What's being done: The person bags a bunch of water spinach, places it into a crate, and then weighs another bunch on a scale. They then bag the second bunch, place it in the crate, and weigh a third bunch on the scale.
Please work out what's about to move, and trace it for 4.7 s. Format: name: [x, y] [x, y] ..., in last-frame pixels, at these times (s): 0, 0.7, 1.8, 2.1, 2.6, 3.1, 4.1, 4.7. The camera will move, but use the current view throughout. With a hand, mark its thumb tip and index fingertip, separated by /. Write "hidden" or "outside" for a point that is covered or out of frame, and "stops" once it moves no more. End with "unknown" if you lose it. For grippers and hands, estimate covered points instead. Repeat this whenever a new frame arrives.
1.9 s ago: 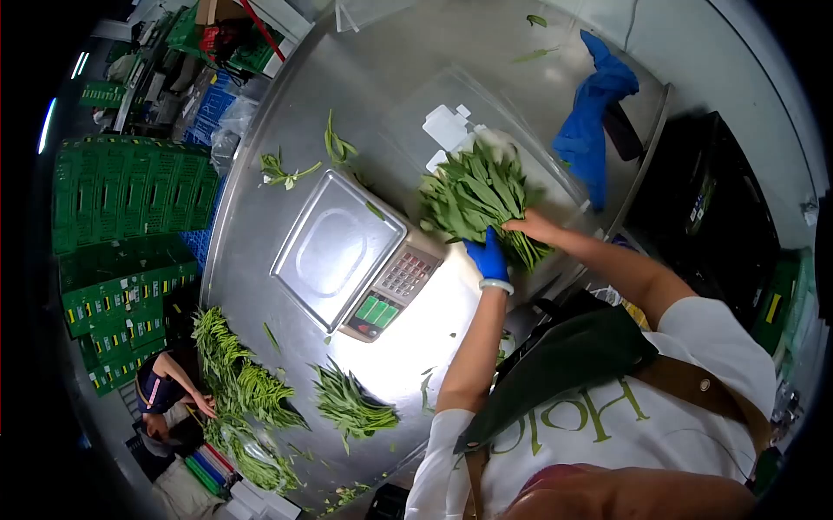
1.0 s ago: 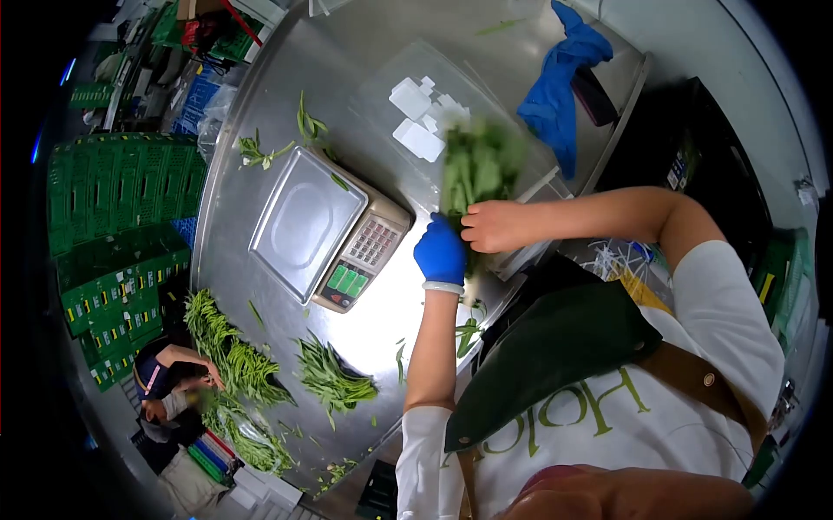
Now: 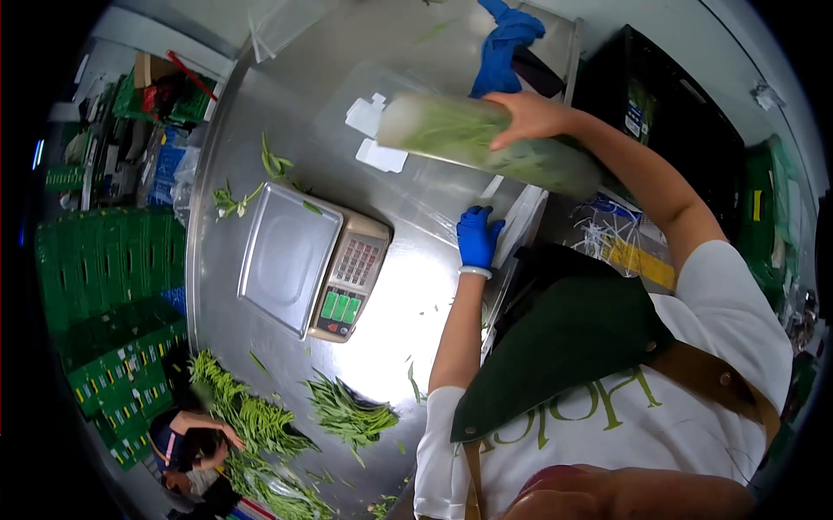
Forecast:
bunch of water spinach: [488, 140] [579, 235] [489, 224] [450, 235] [460, 258] [461, 246] [464, 275] [507, 255]
translucent beige plastic sheet: [488, 140] [577, 241] [472, 227] [441, 234] [459, 252] [454, 185] [349, 123] [349, 123]
clear plastic bag with blue label: [429, 175] [484, 124] [631, 240] [538, 304] [578, 475] outside [582, 394] [632, 331]
left hand: [494, 218]/[491, 210] [474, 201]/[476, 195] [503, 273]/[527, 266] [439, 301]/[455, 284] [456, 333]/[485, 321] [455, 334]/[511, 344] [470, 412]/[496, 378] [558, 330]/[562, 319]
right hand: [498, 147]/[482, 104] [580, 216]/[575, 221] [503, 173]/[486, 186] [523, 211]/[518, 185] [539, 334]/[560, 320] [529, 355]/[535, 336] [590, 242]/[579, 236] [600, 324]/[595, 321]

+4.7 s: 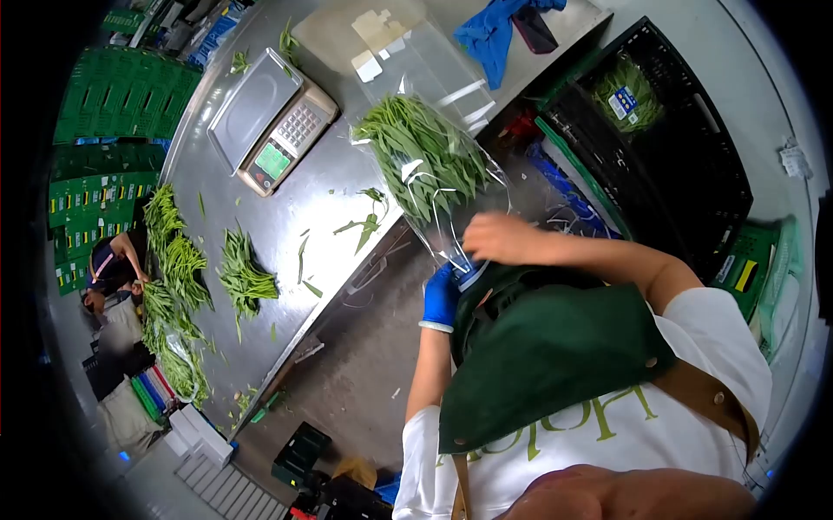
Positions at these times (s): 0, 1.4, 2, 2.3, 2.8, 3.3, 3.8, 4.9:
bunch of water spinach: [419, 156] [413, 167] [403, 164] [394, 159] [395, 115] [597, 69] [643, 135] hidden
clear plastic bag with blue label: [429, 175] [416, 174] [402, 170] [393, 163] [395, 115] [597, 69] [644, 139] hidden
left hand: [450, 265]/[460, 258] [379, 216]/[395, 224] [383, 207]/[398, 223] [366, 194]/[362, 182] [384, 161]/[373, 138] [557, 93]/[554, 89] [465, 148]/[466, 149] [234, 292]/[238, 281]
right hand: [477, 256]/[474, 249] [470, 160]/[480, 173] [427, 105]/[415, 121] [441, 161]/[446, 131] [437, 69]/[430, 59] [636, 109]/[629, 92] [659, 164]/[658, 168] [242, 300]/[236, 278]

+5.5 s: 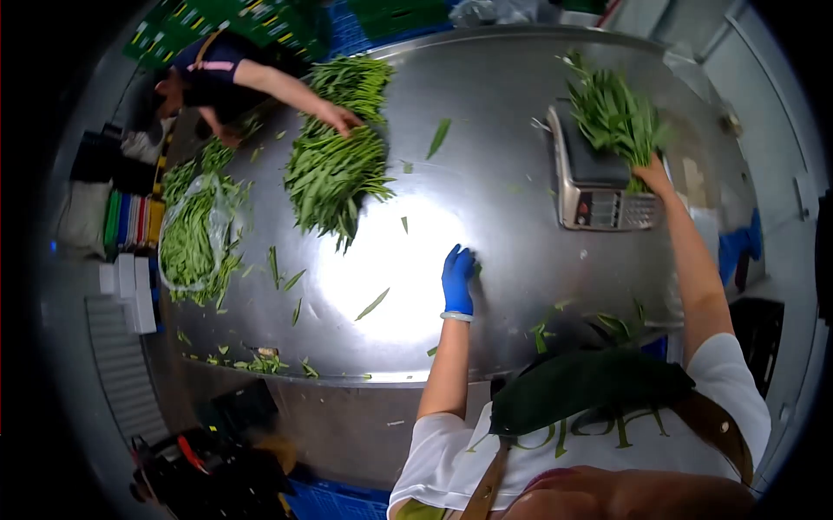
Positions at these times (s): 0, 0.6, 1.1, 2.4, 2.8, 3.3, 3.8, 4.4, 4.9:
translucent beige plastic sheet: [694, 188] [694, 188] [694, 188] [694, 188] [694, 188] [694, 188] [694, 188] [694, 188] [681, 168]
bunch of water spinach: [617, 120] [624, 139] stops
large handful of water spinach: [351, 86] [351, 86] [344, 100] [464, 204] [466, 201] [559, 119] [605, 128] [601, 144] hidden
pile of water spinach: [335, 175] [330, 170] [331, 166] [410, 287] [437, 246] stops
left hand: [463, 255]/[461, 245] [327, 170]/[330, 167] [325, 165]/[328, 161] [415, 314]/[415, 305] [429, 360]/[432, 354] [497, 292]/[497, 286] [518, 300]/[519, 293] [575, 304]/[569, 288] [606, 302]/[604, 298]
right hand: [634, 167]/[636, 147] [451, 107]/[444, 83] [362, 70]/[375, 49] [504, 248]/[512, 230] [518, 234]/[524, 212] [595, 151]/[612, 134] [624, 171]/[639, 157] [688, 247]/[698, 236] [676, 198]/[676, 193]

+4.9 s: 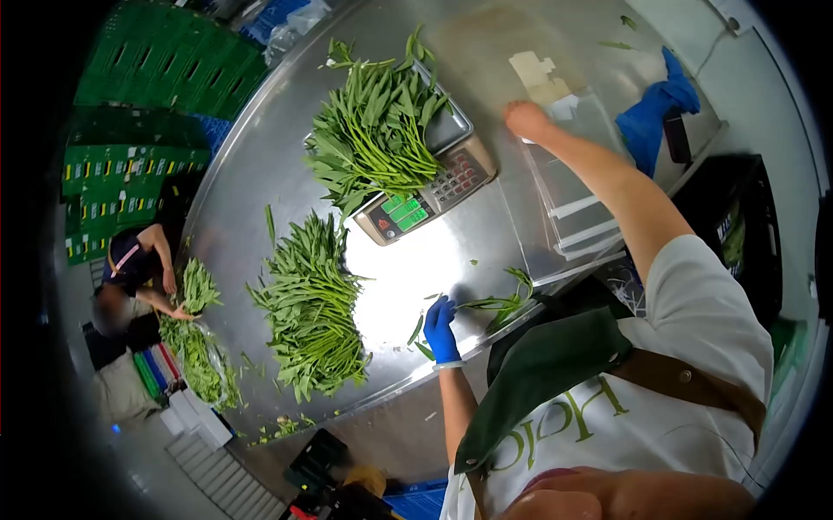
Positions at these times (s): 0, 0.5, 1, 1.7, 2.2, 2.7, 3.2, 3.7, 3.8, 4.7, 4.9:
translucent beige plastic sheet: [514, 71] [552, 135] [576, 158] [576, 158] [592, 173] [598, 204] [591, 197] [667, 209] [671, 244] [638, 218] [617, 207]
clear plastic bag with blue label: [569, 175] [569, 175] [569, 175] [569, 175] [569, 175] [569, 175] [569, 175] [558, 137] [558, 136] [619, 152] [624, 165]
bunch of water spinach: [384, 130] [377, 129] [377, 98] [582, 132] [582, 132] [610, 187] [610, 187] [669, 202] [676, 238] [643, 221] [626, 205]
left hand: [442, 307]/[444, 299] [344, 188]/[349, 186] [367, 131]/[358, 129] [531, 166]/[517, 150] [525, 165]/[519, 167] [553, 211]/[554, 187] [561, 234]/[560, 205] [568, 203]/[567, 202] [580, 203]/[578, 198] [619, 195]/[621, 194] [621, 239]/[630, 244]
right hand: [514, 118]/[513, 112] [505, 194]/[508, 178] [381, 128]/[405, 113] [612, 186]/[615, 176] [644, 170]/[645, 166] [573, 210]/[573, 209] [577, 226]/[545, 188] [688, 228]/[672, 196] [693, 255]/[674, 230] [661, 203]/[647, 193] [648, 196]/[647, 186]

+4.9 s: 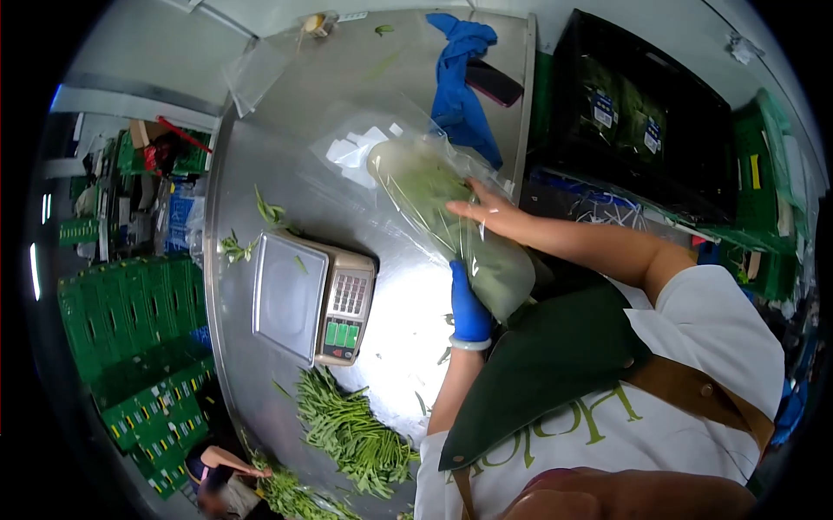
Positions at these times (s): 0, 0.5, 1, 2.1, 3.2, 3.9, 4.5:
translucent beige plastic sheet: [452, 227] [466, 281] [435, 318] [360, 103] hidden hidden hidden
clear plastic bag with blue label: [423, 195] [445, 255] [437, 306] [441, 288] [504, 276] [502, 279] [491, 274]
bunch of water spinach: [452, 224] [470, 268] [412, 307] [422, 318] [476, 265] stops
left hand: [457, 264]/[482, 250] [461, 314]/[480, 299] [390, 377]/[404, 356] [398, 369]/[448, 353] [544, 335]/[547, 322] [541, 344]/[548, 330] [516, 338]/[513, 324]
right hand: [451, 208]/[466, 182] [497, 240]/[507, 236] [463, 265]/[470, 265] [390, 277]/[345, 235] [587, 268]/[572, 259] [617, 274]/[613, 266] [547, 254]/[536, 248]

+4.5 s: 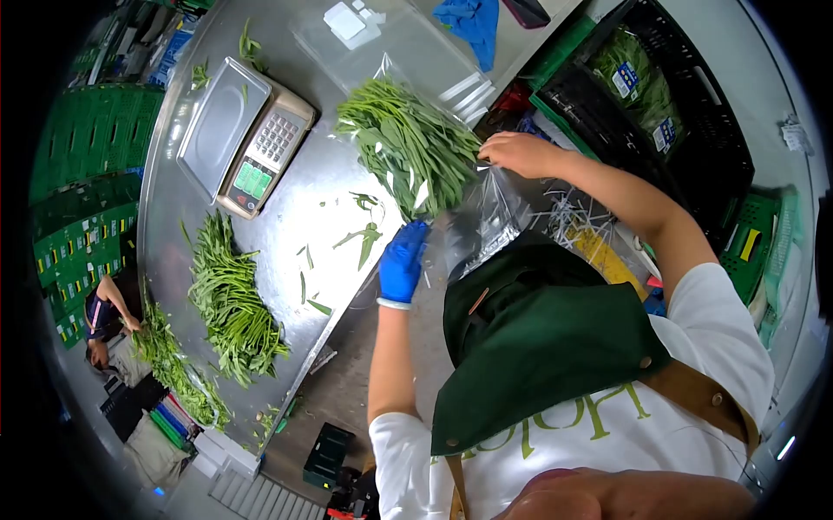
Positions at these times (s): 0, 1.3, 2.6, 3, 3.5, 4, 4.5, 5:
clear plastic bag with blue label: [423, 159] [412, 150] [566, 60] [694, 143] [669, 168] [670, 164] [673, 157] [682, 145]
bunch of water spinach: [407, 143] [409, 145] [566, 60] [694, 143] [669, 168] [670, 164] [673, 157] [682, 145]
left hand: [423, 246]/[425, 228] [363, 181]/[355, 165] [542, 42]/[552, 52] [566, 38]/[580, 46] [578, 83]/[582, 82] [630, 97]/[647, 78] [629, 89]/[637, 71] [596, 116]/[598, 94]
right hand: [496, 166]/[487, 156] [449, 93]/[447, 90] [650, 103]/[627, 78] [716, 173]/[711, 168] [694, 184]/[692, 201] [685, 165]/[699, 166] [694, 162]/[712, 167] [644, 110]/[652, 93]

